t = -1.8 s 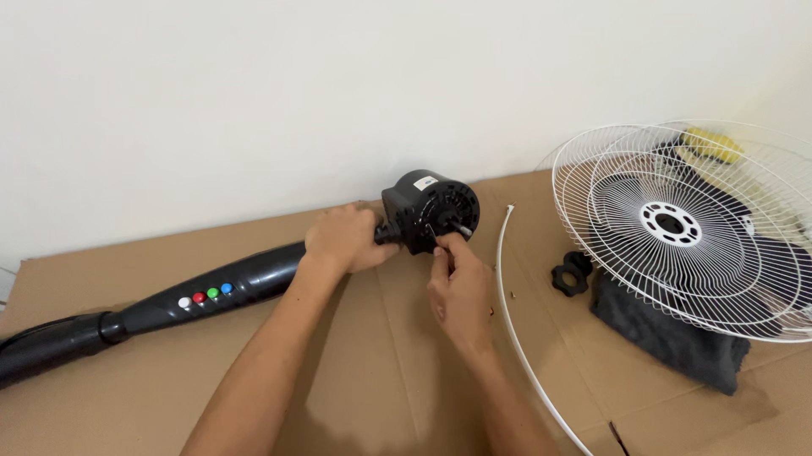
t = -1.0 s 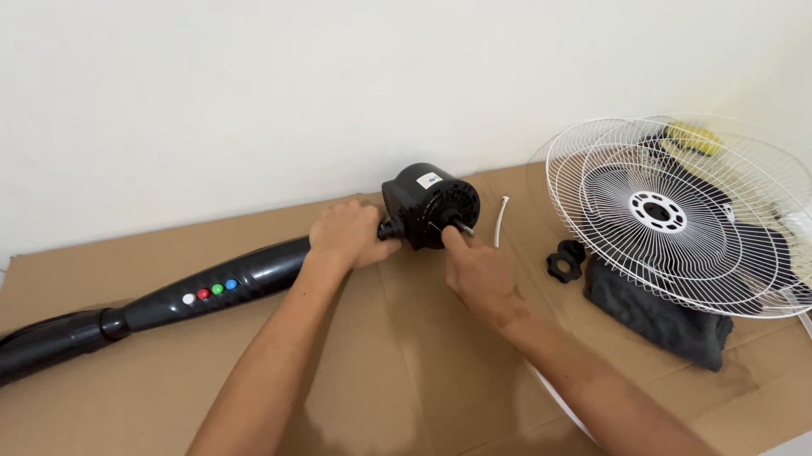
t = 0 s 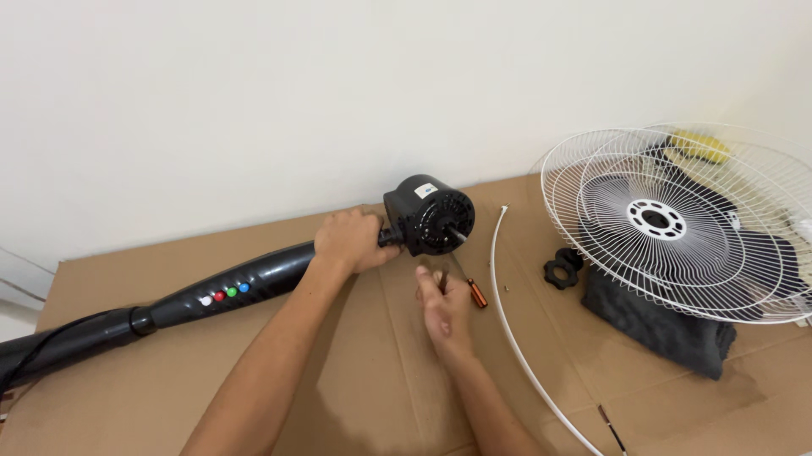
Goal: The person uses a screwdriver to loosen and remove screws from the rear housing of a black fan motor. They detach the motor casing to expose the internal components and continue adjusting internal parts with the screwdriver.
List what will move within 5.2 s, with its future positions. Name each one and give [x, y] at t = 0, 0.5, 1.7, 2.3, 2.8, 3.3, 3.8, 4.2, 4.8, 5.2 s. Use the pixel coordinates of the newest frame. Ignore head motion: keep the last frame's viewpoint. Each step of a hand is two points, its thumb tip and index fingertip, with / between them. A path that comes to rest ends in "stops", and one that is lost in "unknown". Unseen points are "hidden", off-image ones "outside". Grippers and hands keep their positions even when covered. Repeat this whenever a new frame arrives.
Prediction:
black fan stand with motor: [273, 274] [273, 276] [222, 281] stops
flat silver metal tool: [443, 281] [486, 252] [487, 236] hidden hidden hidden [507, 230] [495, 233] [441, 248] [437, 249]
left hand: [396, 253]/[373, 236] [394, 260]/[369, 238] [375, 265]/[350, 228] [361, 264]/[350, 246] [357, 258]/[343, 243] [357, 260]/[338, 249] [358, 258]/[339, 251] [388, 265]/[335, 263] [388, 255]/[342, 264] [387, 257]/[342, 264]
right hand: [422, 269]/[431, 298] [466, 239]/[457, 264] [478, 224]/[469, 223] [440, 230]/[439, 207] [438, 228]/[432, 216] [433, 225]/[433, 218] [493, 233]/[481, 230] [487, 246]/[482, 244] [454, 261]/[449, 248] [462, 263]/[455, 255]

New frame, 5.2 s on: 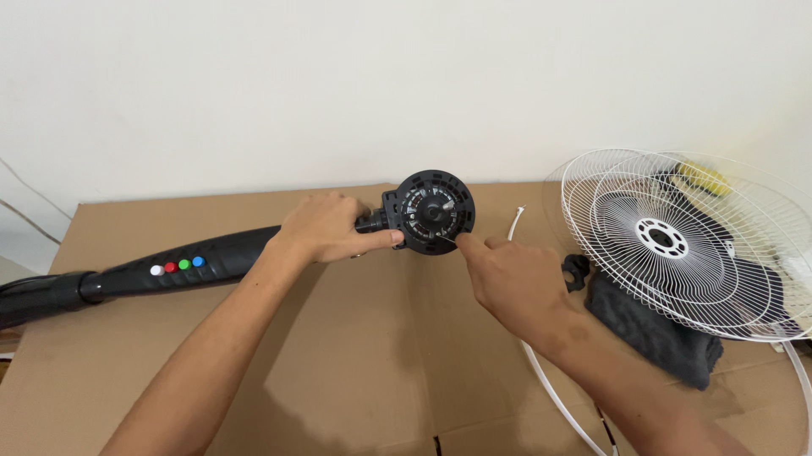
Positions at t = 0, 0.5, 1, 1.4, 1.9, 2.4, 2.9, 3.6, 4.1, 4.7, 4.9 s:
black fan stand with motor: [232, 255] [233, 256] [234, 255] [236, 258] [241, 258] [241, 259] [241, 259] [242, 264] [246, 268] stops
flat silver metal tool: [452, 241] [453, 237] hidden hidden hidden hidden hidden [449, 249] [422, 280] stops
left hand: [400, 243]/[353, 246] [401, 246]/[352, 247] [397, 245]/[353, 252] [399, 243]/[354, 253] [402, 237]/[354, 254] [403, 232]/[357, 254] [402, 236]/[355, 256] [401, 243]/[352, 247] [403, 253]/[354, 248] stops
right hand: [475, 256]/[469, 248] [476, 252]/[467, 240] [488, 265]/[462, 235] [478, 240]/[462, 228] [465, 255]/[462, 247] [477, 263]/[465, 241] [475, 237]/[458, 226] [452, 260]/[446, 276] [429, 257]/[420, 271] stops

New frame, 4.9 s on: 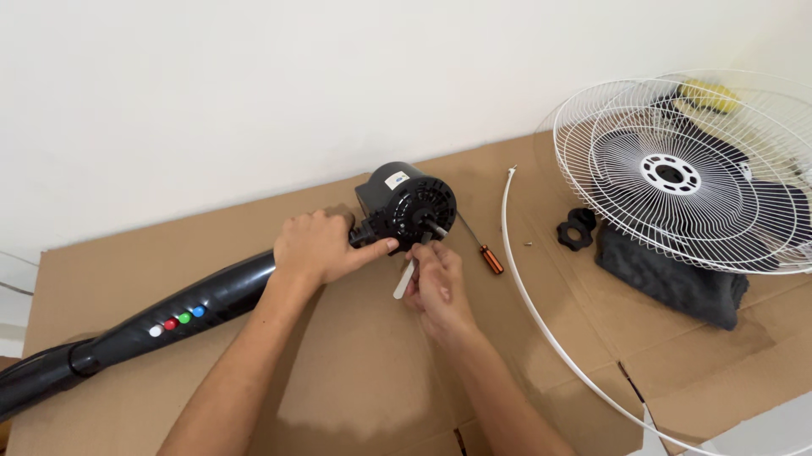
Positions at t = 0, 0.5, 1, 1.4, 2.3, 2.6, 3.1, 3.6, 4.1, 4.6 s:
black fan stand with motor: [233, 291] [233, 287] [229, 283] [243, 285] [244, 279] [247, 279] [250, 282] [253, 282] stops
flat silver metal tool: [411, 270] [437, 253] [455, 218] [436, 239] [457, 230] [434, 230] [429, 234] [424, 258] [432, 235] [435, 236]
left hand: [395, 249]/[347, 236] [391, 243]/[341, 242] [386, 235]/[341, 236] [383, 206]/[329, 168] [400, 187]/[377, 170] [405, 199]/[378, 169] [409, 204]/[376, 167] [414, 214]/[368, 157] [410, 218]/[363, 157] [412, 211]/[360, 153]
right hand: [416, 246]/[411, 258] [440, 262]/[425, 267] [445, 210]/[440, 211] [445, 197]/[428, 210] [449, 232]/[441, 238] [433, 232]/[418, 247] [430, 236]/[415, 239] [428, 243]/[414, 245] [421, 243]/[413, 247] [427, 238]/[425, 252]

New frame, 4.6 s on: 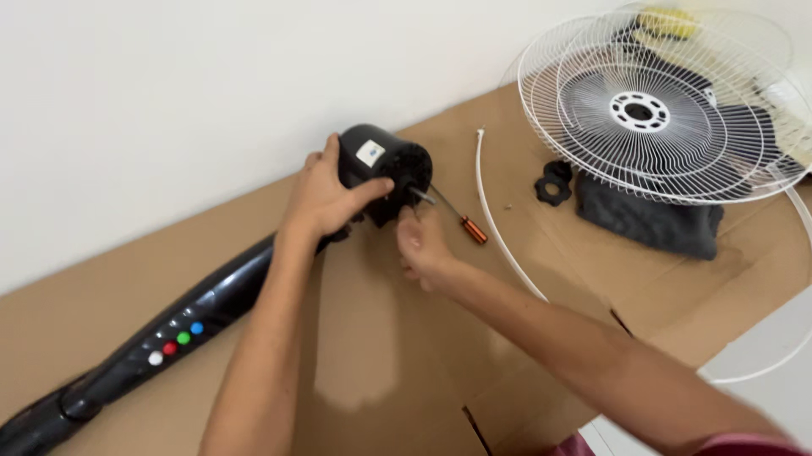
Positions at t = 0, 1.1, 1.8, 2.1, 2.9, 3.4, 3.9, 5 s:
black fan stand with motor: [236, 288] [238, 286] [235, 283] [229, 281] [211, 272] [213, 274] [218, 275] [224, 269]
flat silver metal tool: [415, 212] hidden hidden hidden [411, 170] [406, 172] hidden [424, 171]
left hand: [388, 188]/[325, 134] [385, 196]/[326, 139] [382, 187]/[328, 135] [378, 183]/[331, 136] [358, 138]/[342, 152] [360, 138]/[337, 150] [364, 138]/[335, 146] [355, 135]/[334, 146]
right hand: [407, 215]/[406, 229] [402, 207]/[394, 229] [405, 209]/[416, 228] [416, 209]/[424, 206] [415, 179]/[417, 178] [403, 179]/[404, 186] [403, 185]/[408, 193] [408, 123]/[402, 147]

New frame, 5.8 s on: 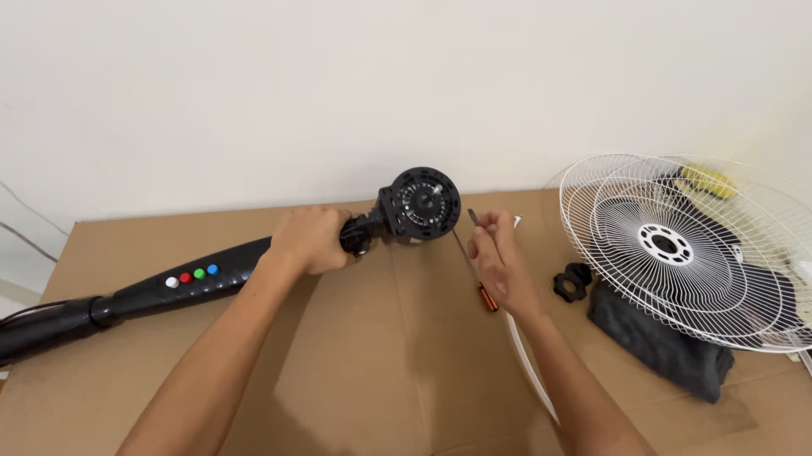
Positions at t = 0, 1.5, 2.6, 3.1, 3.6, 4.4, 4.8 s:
flat silver metal tool: [476, 220] hidden hidden hidden [488, 199] [473, 207] [458, 234]
left hand: [351, 255]/[338, 237] [342, 259]/[349, 234] [342, 259]/[350, 237] [344, 256]/[349, 239] [343, 257]/[345, 235] [340, 265]/[341, 236] [344, 267]/[360, 225]
right hand: [478, 226]/[478, 223] [471, 213]/[454, 215] [469, 217]/[458, 216] [462, 215]/[457, 217] [461, 191]/[482, 209] [456, 208]/[449, 210] [473, 214]/[448, 243]

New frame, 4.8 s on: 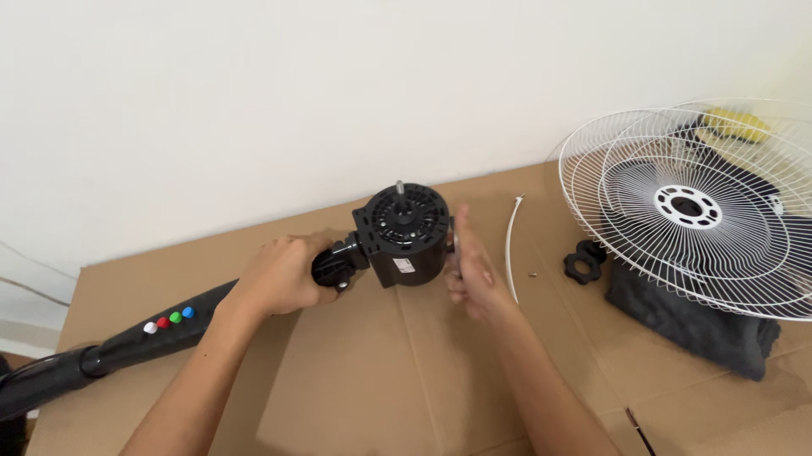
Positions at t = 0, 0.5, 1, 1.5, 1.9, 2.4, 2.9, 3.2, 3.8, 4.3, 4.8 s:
black fan stand with motor: [212, 308] [211, 303] [216, 301] [220, 300] [228, 295] [230, 292] [232, 289] [228, 295] [220, 310] [224, 312] [233, 309]
flat silver metal tool: [453, 236] [461, 258] [467, 237] [466, 239] [483, 240] [480, 239] [470, 231] [470, 223] [457, 225] [467, 235] [467, 232]
left hand: [331, 290]/[344, 241] [335, 284]/[333, 239] [335, 284]/[331, 231] [333, 286]/[333, 235] [340, 282]/[336, 233] [343, 279]/[340, 228] [350, 272]/[338, 228] [344, 277]/[334, 230] [342, 294]/[338, 249] [347, 298]/[339, 255] [416, 295]/[373, 196]
right hand: [466, 212]/[444, 246] [445, 262]/[444, 251] [455, 239]/[450, 256] [453, 238]/[450, 268] [464, 232]/[456, 262] [465, 232]/[460, 265] [458, 220]/[455, 250] [448, 199]/[458, 207] [433, 222]/[440, 213] [447, 237]/[449, 217] [447, 237]/[451, 214]

